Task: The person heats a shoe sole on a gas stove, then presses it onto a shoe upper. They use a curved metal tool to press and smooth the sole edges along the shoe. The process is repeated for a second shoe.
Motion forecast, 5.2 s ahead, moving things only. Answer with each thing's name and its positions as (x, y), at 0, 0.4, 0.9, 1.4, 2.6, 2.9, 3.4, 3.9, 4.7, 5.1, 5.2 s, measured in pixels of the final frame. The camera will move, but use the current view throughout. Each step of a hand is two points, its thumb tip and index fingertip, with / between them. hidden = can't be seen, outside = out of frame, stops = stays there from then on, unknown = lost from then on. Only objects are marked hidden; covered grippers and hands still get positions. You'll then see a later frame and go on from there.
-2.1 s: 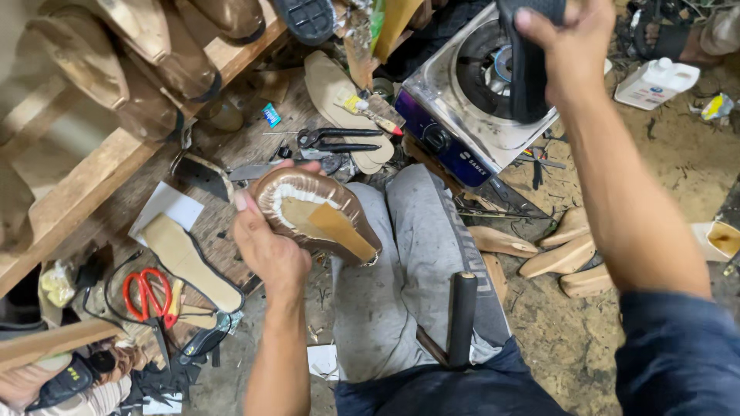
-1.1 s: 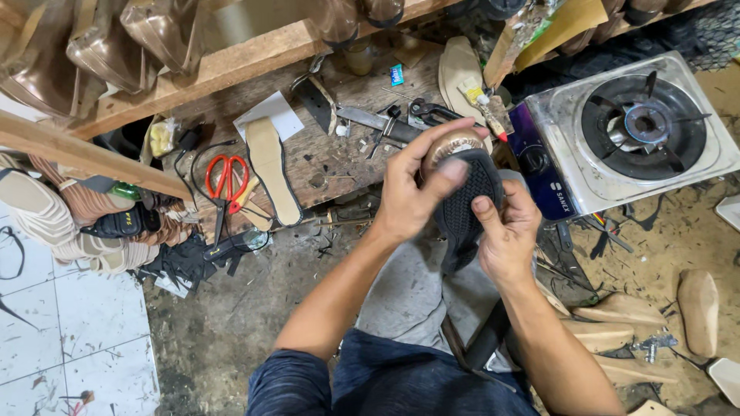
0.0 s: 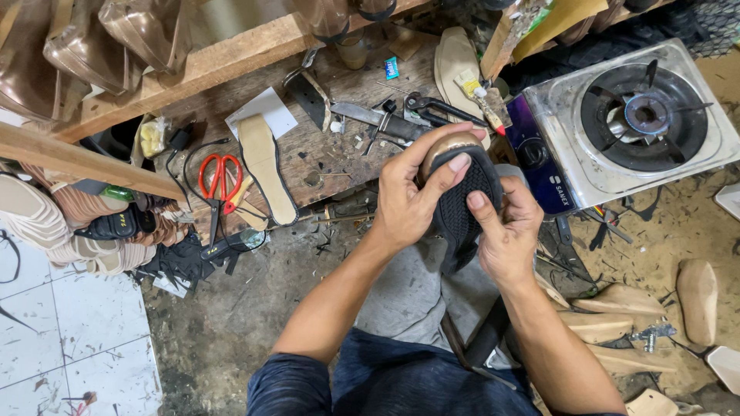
bronze shoe upper on a wooden last: (451, 150) (446, 164) (436, 180) (423, 179) (418, 171) (412, 160) (410, 190) (415, 193) (476, 166) (497, 208) (488, 217)
black rubber shoe sole: (465, 206) (456, 215) (451, 220) (426, 221) (402, 205) (404, 196) (420, 158) (421, 169) (454, 183) (502, 242) (503, 252)
left hand: (463, 161)/(470, 126) (446, 167)/(463, 142) (454, 185)/(457, 161) (412, 178)/(418, 158) (378, 154)/(373, 124) (380, 152)/(374, 124) (394, 99)/(391, 79) (404, 131)/(380, 92) (428, 172)/(394, 144) (445, 272)/(424, 240) (462, 293)/(442, 254)
right hand: (473, 197)/(477, 189) (461, 209)/(467, 205) (453, 220)/(463, 220) (426, 217)/(433, 213) (413, 209)/(420, 214) (413, 195)/(413, 190) (425, 150)/(422, 157) (426, 163)/(421, 167) (516, 229)/(498, 218) (524, 237)/(540, 219) (513, 240)/(527, 225)

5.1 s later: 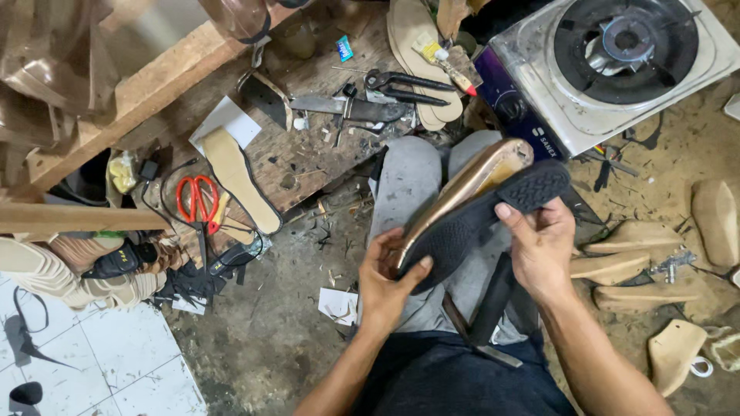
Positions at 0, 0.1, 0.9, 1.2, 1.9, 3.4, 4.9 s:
bronze shoe upper on a wooden last: (468, 185) (462, 195) (454, 203) (459, 200) (458, 201) (459, 184) (447, 169)
black rubber shoe sole: (480, 220) (483, 229) (454, 254) (456, 259) (454, 256) (455, 229) (464, 205)
curved metal tool with black handle: (489, 314) (489, 314) (505, 339) (525, 343) (522, 326) stops
left hand: (428, 261)/(402, 230) (447, 279)/(423, 241) (447, 244)/(443, 226) (449, 246)/(444, 227) (439, 243)/(436, 221) (444, 215)/(434, 198) (469, 218)/(460, 152)
right hand: (500, 211)/(514, 189) (491, 216)/(503, 197) (479, 335)/(492, 332) (500, 306)/(510, 286) (496, 206)/(488, 192) (475, 229)/(487, 211) (459, 210)/(488, 181)

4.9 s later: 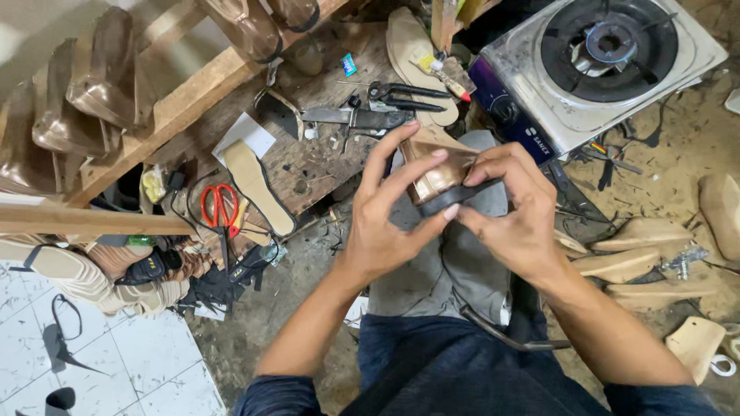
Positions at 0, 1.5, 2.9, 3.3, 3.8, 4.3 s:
bronze shoe upper on a wooden last: (437, 168) (420, 178) (443, 181) (444, 182) (446, 185) (438, 190)
black rubber shoe sole: (453, 199) (428, 200) (449, 201) (450, 206) (458, 202) (455, 210)
left hand: (458, 210)/(445, 152) (404, 203)/(390, 176) (447, 205)/(432, 174) (461, 210)/(449, 167) (468, 207)/(464, 168) (479, 206)/(473, 171)
right hand: (452, 205)/(473, 177) (424, 214)/(434, 178) (457, 206)/(463, 190) (481, 203)/(485, 191) (494, 203)/(494, 185) (497, 203)/(500, 185)

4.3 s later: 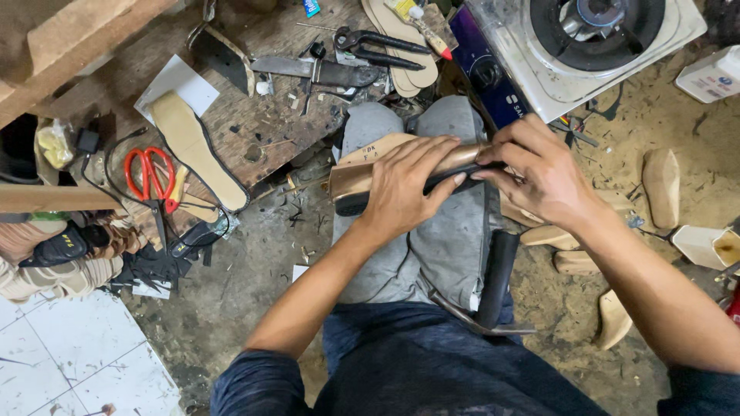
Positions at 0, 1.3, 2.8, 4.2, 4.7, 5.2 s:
black rubber shoe sole: (434, 185) (437, 176) (409, 195) (415, 188) stops
left hand: (461, 182)/(456, 141) (460, 165)/(454, 129) (397, 206)/(394, 167) (400, 202)/(394, 165) (396, 196)/(390, 168) (424, 198)/(418, 164)
right hand: (480, 178)/(486, 159) (472, 158)/(483, 117) (414, 202)/(434, 171) (413, 196)/(421, 184) (427, 199)/(435, 176) (441, 191)/(448, 179)

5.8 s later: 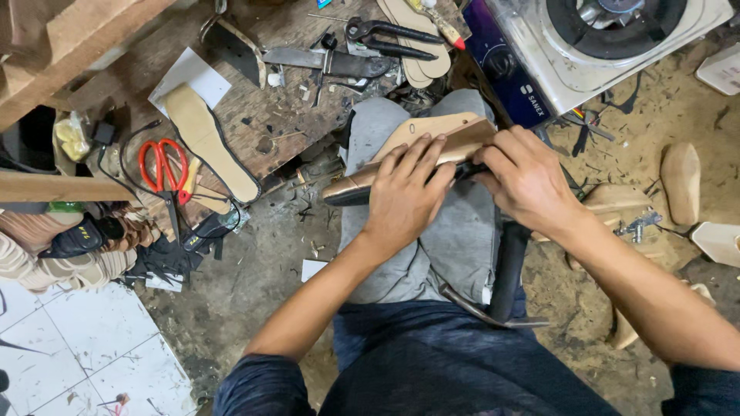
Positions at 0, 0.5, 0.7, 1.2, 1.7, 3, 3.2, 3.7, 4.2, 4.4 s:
bronze shoe upper on a wooden last: (425, 150) (426, 149) (425, 147) (434, 150) (435, 150) (416, 166) (408, 163) (426, 153) (486, 98) (590, 5)
black rubber shoe sole: (434, 177) (436, 175) (436, 172) (442, 174) (443, 173) (418, 192) (401, 188) (460, 133) (532, 81) outside
left hand: (444, 183)/(446, 165) (450, 171)/(440, 157) (451, 167)/(439, 158) (439, 179)/(421, 143) (432, 182)/(420, 144) (388, 202)/(386, 168) (359, 176)/(351, 140) (416, 175)/(427, 151) (476, 97)/(498, 95) (559, 2)/outside
right hand: (477, 182)/(479, 161) (480, 176)/(480, 162) (467, 183)/(465, 134) (479, 182)/(476, 129) (487, 176)/(471, 131) (441, 201)/(409, 151) (433, 197)/(412, 141) (491, 170)/(457, 157) (524, 177)/(495, 169) (477, 188)/(470, 182)

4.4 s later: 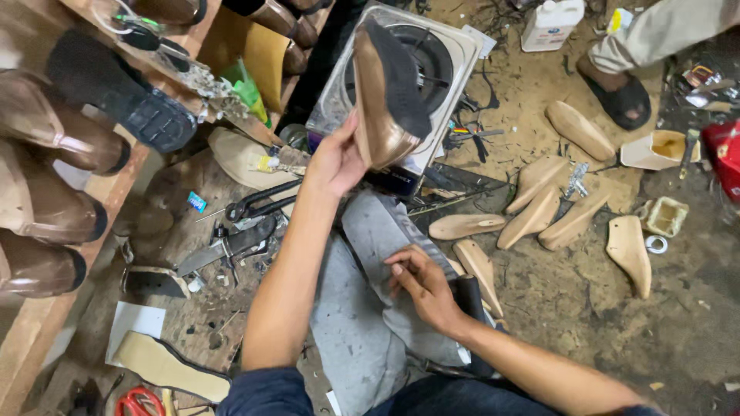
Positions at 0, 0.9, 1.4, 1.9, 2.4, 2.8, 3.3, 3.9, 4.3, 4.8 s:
bronze shoe upper on a wooden last: (376, 104) (380, 22) (349, 27) (403, 65) (352, 251) (365, 352) (378, 344) (382, 344) (374, 335) (378, 336)
black rubber shoe sole: (399, 79) hidden hidden hidden (353, 219) (377, 331) (388, 322) (396, 326) (389, 318) (391, 316)
curved metal tool with black handle: (472, 324) (472, 324) (472, 324) (472, 324) (478, 332) (508, 326) (448, 278) (441, 266) (425, 267) (411, 246)
left hand: (352, 117)/(367, 101) (379, 30)/(380, 17) (362, 34)/(361, 22) (378, 57)/(386, 58) (305, 229)/(308, 189) (357, 339)/(330, 284) (323, 266)/(342, 266) (324, 254)/(363, 263) (315, 253)/(359, 261) (321, 254)/(365, 262)
right hand: (395, 270)/(388, 267) (393, 276)/(386, 274) (390, 275)/(385, 275) (390, 273)/(383, 273) (493, 345)/(455, 344) (506, 355)/(483, 337) (413, 289)/(396, 284) (393, 292)/(385, 283) (378, 286)/(371, 279) (360, 273)/(357, 263)

